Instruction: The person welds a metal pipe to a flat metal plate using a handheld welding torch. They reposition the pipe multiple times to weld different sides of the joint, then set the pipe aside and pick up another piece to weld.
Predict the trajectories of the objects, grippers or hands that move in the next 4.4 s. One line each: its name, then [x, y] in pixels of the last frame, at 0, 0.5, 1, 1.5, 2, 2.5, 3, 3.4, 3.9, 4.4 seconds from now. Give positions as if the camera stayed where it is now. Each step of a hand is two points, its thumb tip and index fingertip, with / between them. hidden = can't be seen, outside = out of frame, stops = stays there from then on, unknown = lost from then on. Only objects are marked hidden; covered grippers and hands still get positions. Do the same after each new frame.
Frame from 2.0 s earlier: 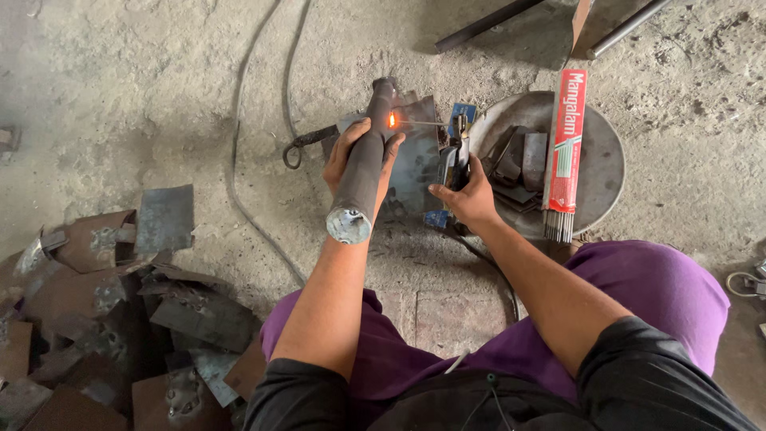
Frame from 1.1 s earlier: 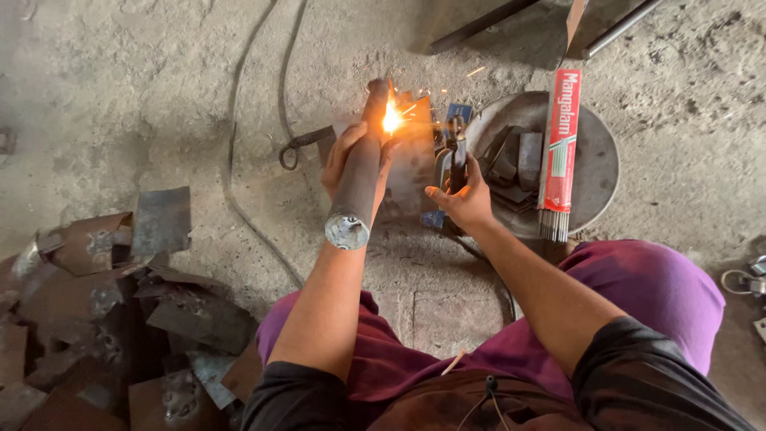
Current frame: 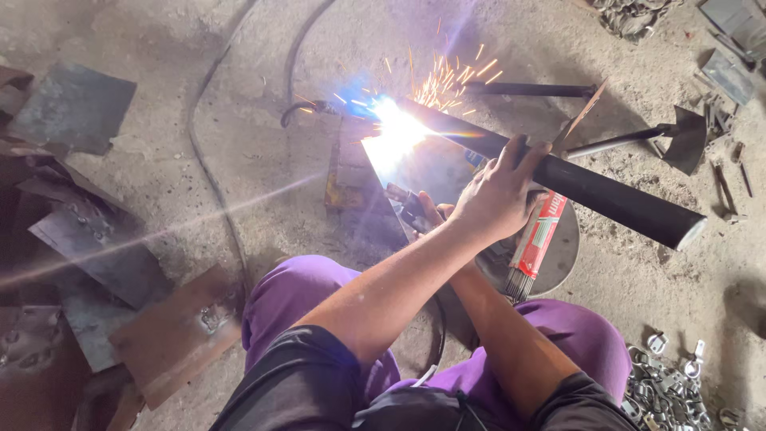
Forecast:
left hand: [540, 198]/[542, 144] [543, 196]/[545, 142] [522, 184]/[540, 144] [520, 182]/[540, 140] [514, 181]/[536, 146] [522, 185]/[537, 145] stops
right hand: [412, 221]/[424, 182] [412, 224]/[422, 185] [413, 228]/[424, 191] [413, 232]/[423, 196] [414, 234]/[424, 200] [415, 236]/[424, 202] [415, 238]/[424, 205] [416, 237]/[424, 205] stops

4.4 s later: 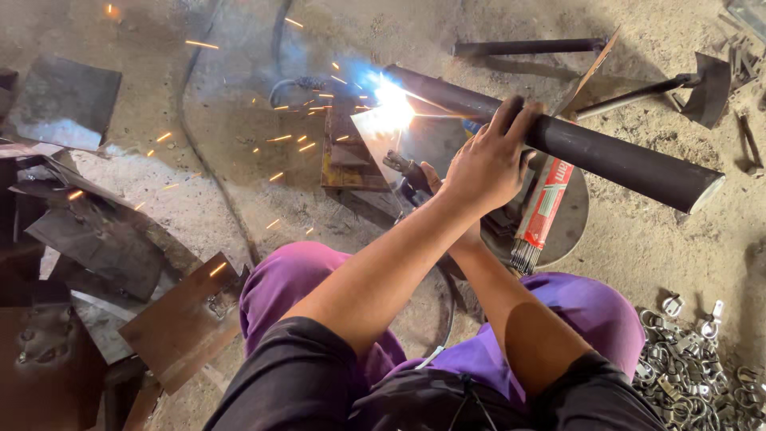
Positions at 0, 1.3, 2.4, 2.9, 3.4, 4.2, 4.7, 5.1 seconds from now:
dark metal pipe with hoe blade: [551, 135] [498, 121] [302, 63] [268, 70] [239, 85] [239, 91] [231, 90] [230, 91]
black welding electrode holder: [413, 177] [462, 232] [444, 142] [477, 158] stops
left hand: [525, 155]/[537, 101] [492, 117]/[514, 93] [348, 66]/[335, 58] [309, 67]/[286, 51] [273, 81]/[250, 66] [272, 87]/[246, 69] stops
right hand: [423, 216]/[429, 184] [457, 253]/[472, 205] [414, 167]/[464, 132] [453, 190]/[491, 157] [444, 181]/[485, 146] [448, 185]/[482, 150] [446, 184]/[482, 150] [445, 179]/[484, 146]

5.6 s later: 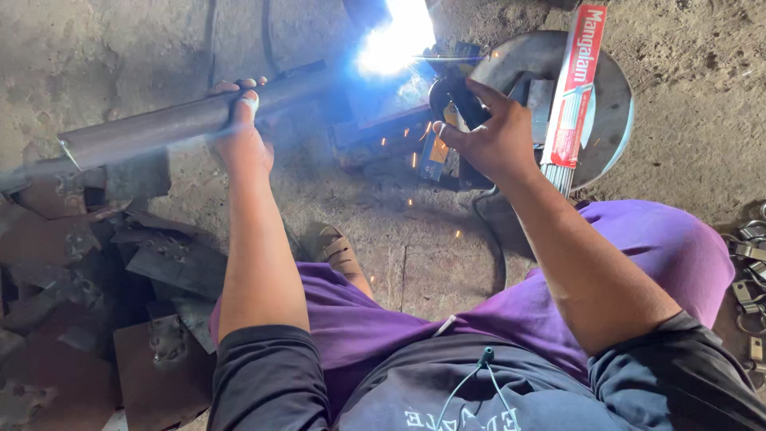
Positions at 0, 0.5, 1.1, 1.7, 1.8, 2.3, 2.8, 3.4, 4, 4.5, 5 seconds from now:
dark metal pipe with hoe blade: [223, 113] [222, 112] [220, 113] [218, 116] [218, 115] [240, 104] [254, 89] [254, 87] [254, 84] [252, 83] [254, 77]
black welding electrode holder: [458, 98] [456, 95] [457, 89] [453, 98] [453, 98] [469, 86] [467, 88] [474, 86] stops
left hand: [253, 100]/[230, 87] [252, 99]/[229, 90] [252, 96]/[228, 89] [251, 97]/[228, 86] [252, 100]/[229, 91] [280, 92]/[255, 79] [302, 78]/[278, 66] [310, 75]/[283, 65] [312, 73]/[284, 61] [308, 71]/[286, 61] [311, 67]/[290, 54]
right hand: [438, 129]/[473, 82] [438, 129]/[471, 82] [438, 125]/[469, 75] [438, 131]/[470, 83] [438, 131]/[470, 86] [453, 129]/[480, 67] [451, 126]/[478, 73] [457, 123]/[481, 68] [460, 129]/[483, 72] [458, 128]/[480, 74] [464, 130]/[476, 76]

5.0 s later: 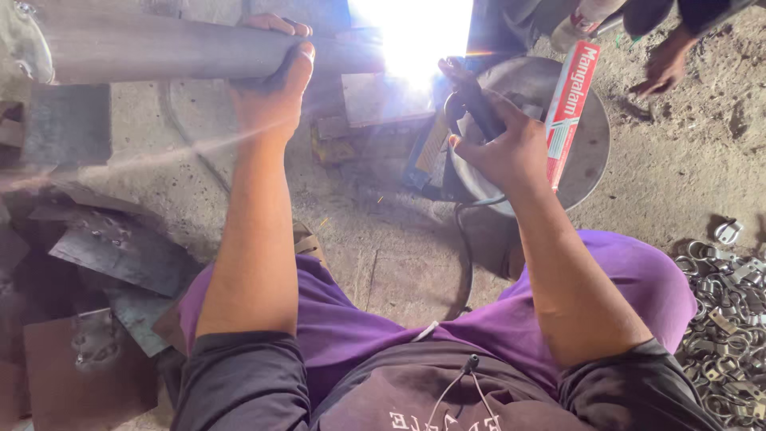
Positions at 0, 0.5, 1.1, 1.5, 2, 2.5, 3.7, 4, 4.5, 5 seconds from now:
dark metal pipe with hoe blade: [239, 51] [239, 46] [238, 41] [243, 39] [250, 35] [256, 31] [288, 26] [291, 25] stops
black welding electrode holder: [473, 103] [467, 106] [461, 107] [459, 111] [457, 123] [455, 138] [445, 130] [446, 133] stops
left hand: [306, 52]/[285, 32] [307, 41]/[285, 28] [306, 34]/[287, 29] [312, 29]/[293, 27] [316, 24]/[297, 23] [316, 20]/[296, 19] [358, 14]/[332, 16] [360, 11]/[338, 17] stops
right hand: [457, 144]/[476, 90] [448, 142]/[472, 96] [446, 144]/[468, 94] [443, 147]/[468, 98] [441, 160]/[468, 108] [439, 169]/[465, 116] [423, 162]/[455, 127] [425, 167]/[456, 130] stops

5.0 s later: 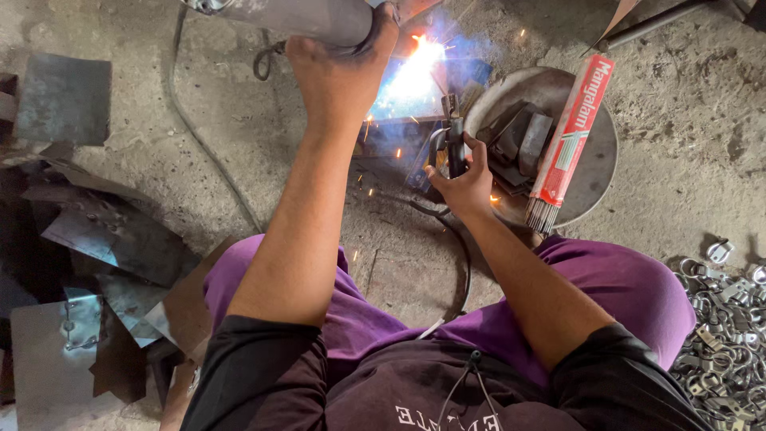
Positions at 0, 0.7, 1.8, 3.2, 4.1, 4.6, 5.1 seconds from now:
dark metal pipe with hoe blade: [318, 16] hidden [440, 216] [446, 215] stops
black welding electrode holder: [454, 140] [459, 132] [522, 114] [509, 93] [514, 98] [496, 103] [497, 99]
left hand: [387, 7]/[368, 11] [392, 15]/[370, 11] [446, 219]/[455, 217] [454, 220]/[456, 219] [448, 225]/[462, 219] [458, 225]/[465, 221] [456, 227]/[467, 221]
right hand: [428, 171]/[464, 138] [435, 160]/[470, 128] [509, 162]/[546, 100] [492, 119]/[520, 103] [497, 123]/[529, 85] [487, 142]/[511, 91] [490, 142]/[517, 90]

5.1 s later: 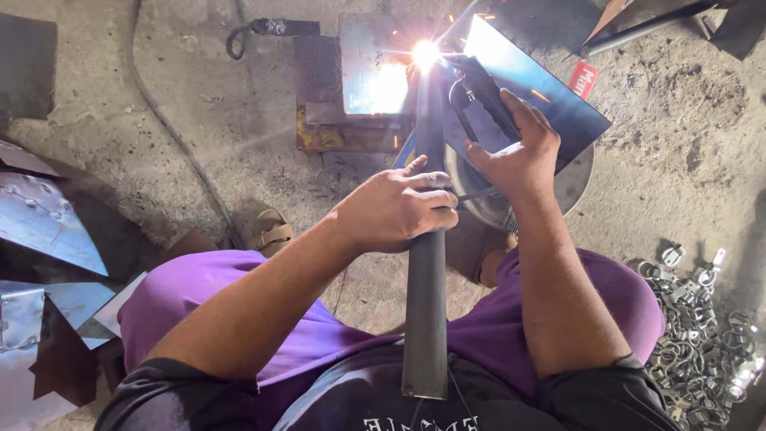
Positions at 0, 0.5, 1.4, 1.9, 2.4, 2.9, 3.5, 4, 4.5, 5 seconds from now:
dark metal pipe with hoe blade: [427, 219] [427, 218] [412, 217] [384, 189] [429, 218] [439, 221] stops
black welding electrode holder: [482, 98] [482, 96] [479, 95] [498, 80] [497, 93] [484, 90] [472, 89] [475, 87] [480, 86] [484, 86]
left hand: [437, 229]/[448, 222] [436, 225]/[448, 215] [423, 229]/[438, 216] [413, 193]/[419, 167] [440, 239]/[447, 241] [453, 246]/[444, 253] [451, 244]/[449, 251] [452, 243]/[446, 249] stops
right hand: [473, 142]/[504, 91] [473, 139]/[504, 92] [466, 139]/[501, 94] [479, 137]/[519, 83] [494, 154]/[528, 89] [478, 142]/[509, 87] [469, 142]/[497, 88] [468, 138]/[501, 86] stops

